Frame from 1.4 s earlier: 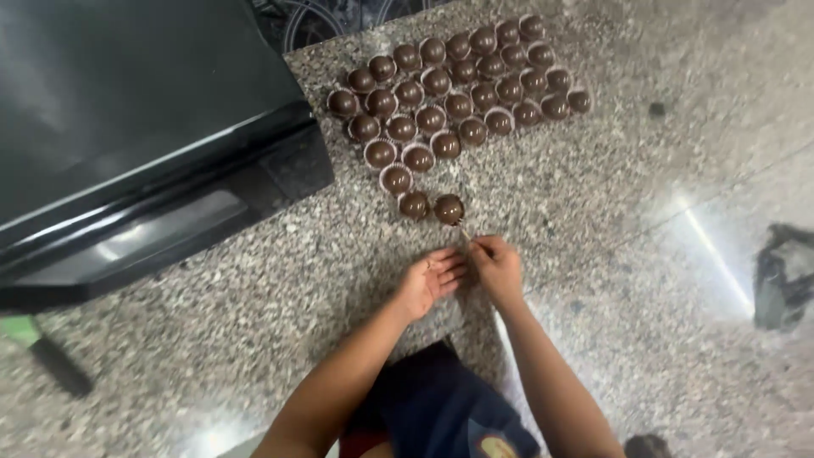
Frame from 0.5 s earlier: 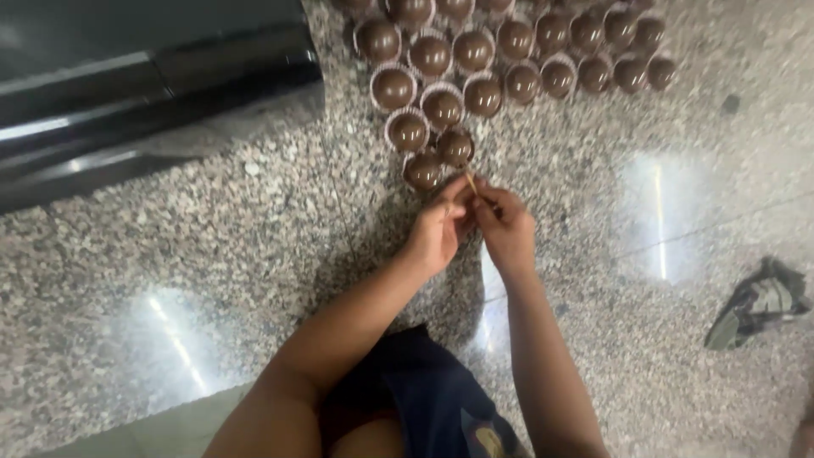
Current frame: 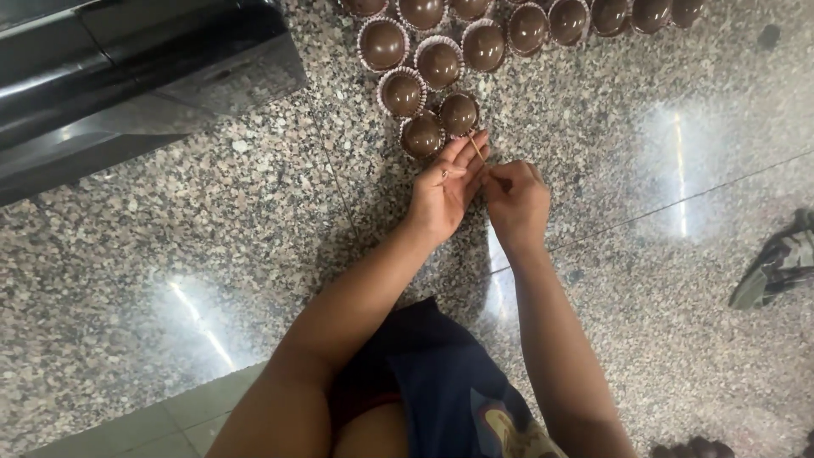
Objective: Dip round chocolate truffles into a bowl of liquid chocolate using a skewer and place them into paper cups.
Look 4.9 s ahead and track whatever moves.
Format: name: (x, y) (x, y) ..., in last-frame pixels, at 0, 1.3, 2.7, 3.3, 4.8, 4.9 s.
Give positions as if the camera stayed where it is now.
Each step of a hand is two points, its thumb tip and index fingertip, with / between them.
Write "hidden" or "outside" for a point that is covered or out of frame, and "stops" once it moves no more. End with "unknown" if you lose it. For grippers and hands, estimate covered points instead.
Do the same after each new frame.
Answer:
wooden skewer: (478, 151) (471, 184) outside outside hidden outside
small dark crumpled cloth: (612, 455) (612, 455) (612, 455) outside (625, 426) (609, 435)
left hand: (456, 169)/(472, 131) (447, 184)/(460, 151) (573, 421)/(592, 424) outside (622, 423)/(633, 418) (600, 435)/(599, 431)
right hand: (492, 178)/(495, 174) (483, 211)/(486, 205) outside outside outside outside

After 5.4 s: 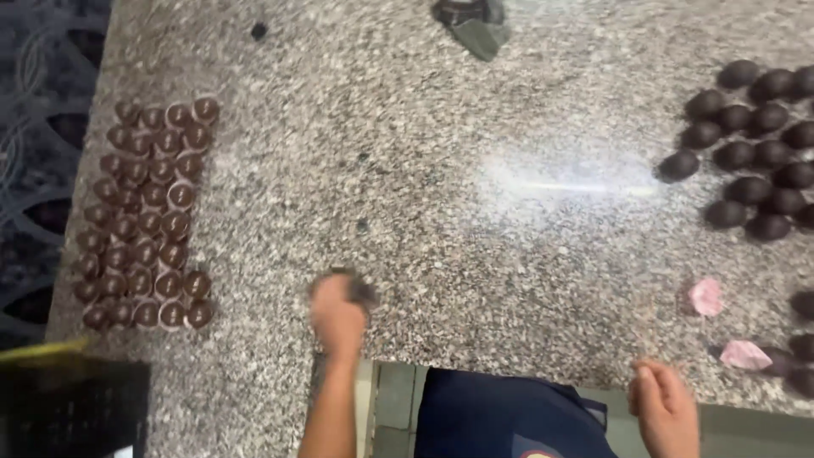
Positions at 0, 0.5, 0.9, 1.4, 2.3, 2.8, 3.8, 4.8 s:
wooden skewer: (646, 333) (601, 363) (746, 416) outside outside outside outside outside
small dark crumpled cloth: (346, 291) (406, 209) (448, 221) stops
pink paper cup: (745, 355) (745, 355) (745, 355) (745, 355) (702, 320) outside outside outside
left hand: (347, 296)/(347, 278) (434, 208)/(437, 180) (600, 314)/(607, 287) (689, 354)/(675, 350) (680, 317)/(668, 311) outside outside outside
right hand: (641, 369)/(632, 364) (605, 394)/(600, 388) outside/(742, 441) outside outside outside outside outside

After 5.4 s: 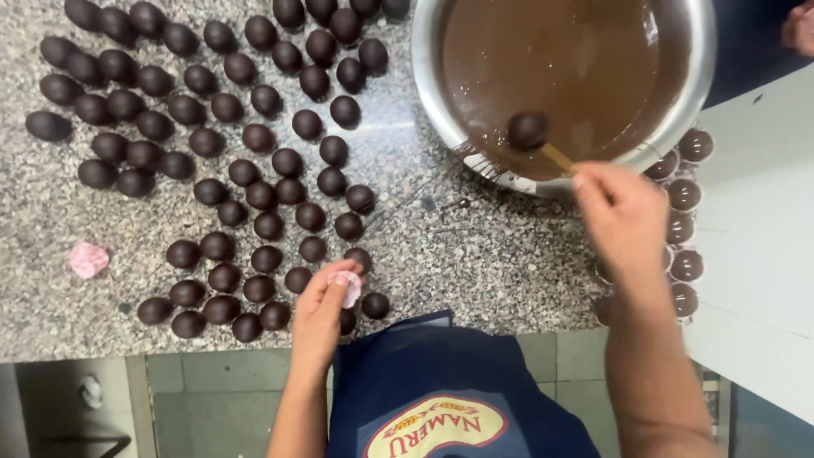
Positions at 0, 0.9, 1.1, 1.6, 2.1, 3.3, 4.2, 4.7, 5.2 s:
wooden skewer: (558, 159) (588, 92) (588, 84) (552, 101) (580, 102) (594, 123) (589, 145) (568, 153) (548, 154)
pink paper cup: (346, 288) (351, 295) (352, 295) (355, 293) (359, 292) (375, 286) (382, 287) stops
round chocolate truffle: (527, 130) (558, 77) (559, 68) (517, 90) (562, 83) (570, 91) (559, 113) (533, 125) (514, 134)
left hand: (340, 277)/(353, 264) (345, 285)/(357, 271) (347, 285)/(358, 271) (350, 285)/(361, 271) (354, 283)/(365, 270) (370, 279)/(382, 268) (378, 280)/(390, 269) stops
right hand: (578, 182)/(578, 169) (604, 100)/(610, 109) (606, 95)/(611, 103) (574, 106)/(578, 106) (595, 107)/(602, 115) (604, 145)/(609, 139) (597, 165)/(603, 157) (582, 167)/(587, 161) (567, 168)/(572, 163)

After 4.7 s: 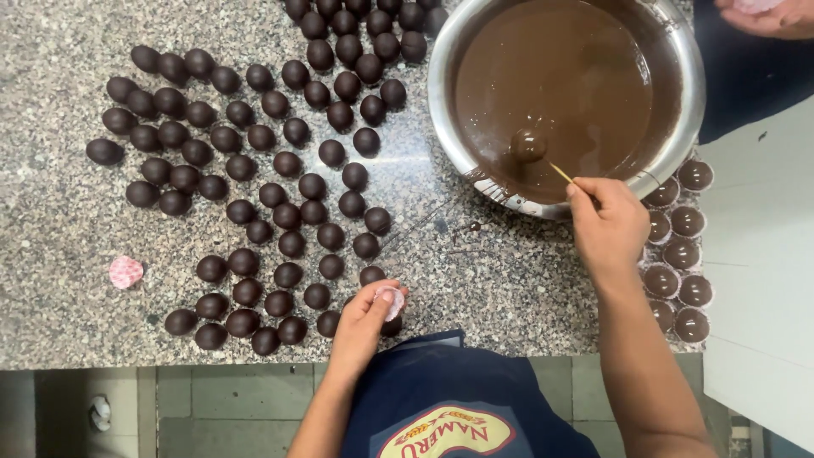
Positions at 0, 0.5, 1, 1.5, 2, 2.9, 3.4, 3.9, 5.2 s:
wooden skewer: (562, 174) (544, 175) (546, 175) (539, 177) (524, 191) (508, 205) (508, 210) (519, 206) (499, 220)
pink paper cup: (390, 303) (391, 302) (391, 302) (393, 301) (396, 299) (426, 236) (422, 238) (413, 250) (418, 230)
round chocolate truffle: (528, 145) (512, 153) (513, 151) (504, 152) (487, 166) (473, 184) (473, 187) (484, 182) (461, 196)
left hand: (387, 293)/(399, 286) (387, 292)/(400, 286) (386, 292)/(398, 287) (388, 291)/(400, 285) (392, 291)/(402, 283) (426, 232)/(430, 225) (422, 236)/(419, 214) (410, 239)/(423, 229) (398, 217)/(422, 207)
right hand: (575, 187)/(580, 182) (561, 188)/(566, 184) (558, 187)/(563, 183) (551, 191)/(556, 186) (535, 202)/(541, 196) (523, 220)/(528, 213) (522, 222)/(527, 215) (531, 219)/(536, 214) (512, 233)/(517, 225)

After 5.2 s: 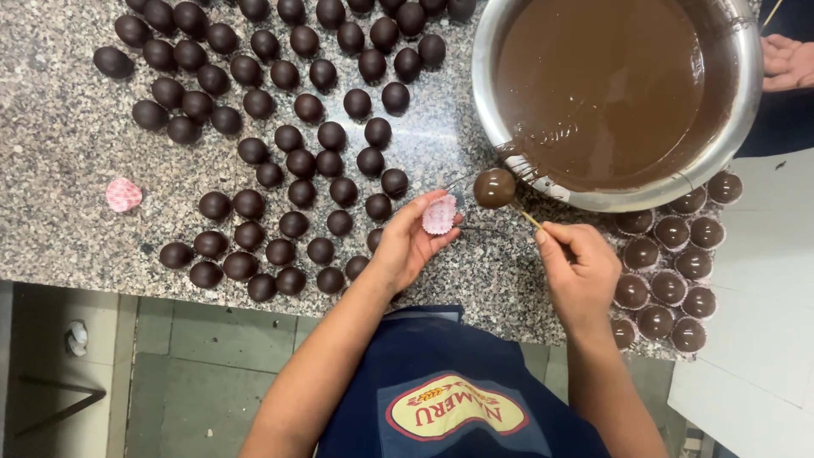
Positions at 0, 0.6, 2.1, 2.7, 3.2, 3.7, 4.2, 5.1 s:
wooden skewer: (529, 219) (481, 237) (294, 253) (24, 229) outside outside outside outside
pink paper cup: (439, 215) (447, 219) (245, 248) outside outside outside outside outside
round chocolate truffle: (493, 188) (444, 216) (245, 247) outside outside outside outside outside
left hand: (421, 199)/(446, 192) (405, 189)/(450, 190) (198, 253)/(253, 234) (16, 291)/(69, 263) outside outside outside outside
right hand: (541, 234)/(548, 227) (496, 250)/(500, 242) (307, 266)/(308, 257) (32, 235)/(35, 224) outside outside outside outside

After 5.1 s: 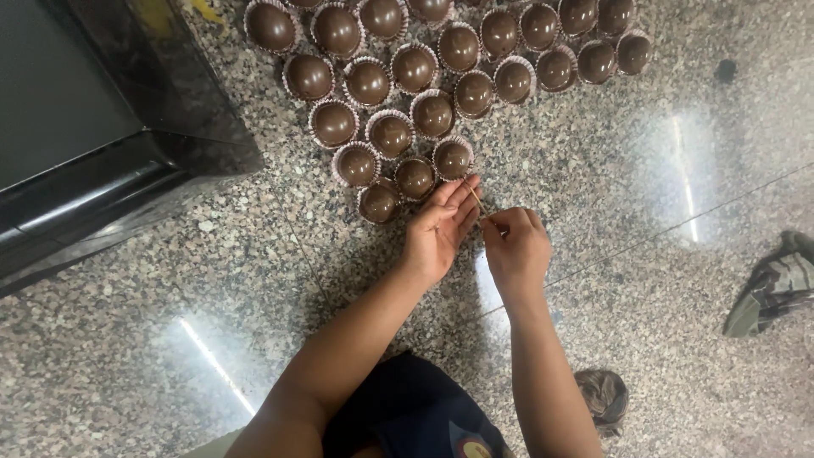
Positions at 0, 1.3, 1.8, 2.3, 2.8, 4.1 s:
wooden skewer: (478, 201) (558, 322) outside outside outside outside
small dark crumpled cloth: (600, 399) (600, 399) (600, 399) (609, 413) (572, 421) outside
left hand: (449, 205)/(464, 174) (468, 254)/(475, 222) (606, 431)/(635, 407) (604, 452)/(627, 431) (582, 448)/(596, 421) outside
right hand: (487, 221)/(494, 221) (563, 362)/(566, 354) outside outside outside outside

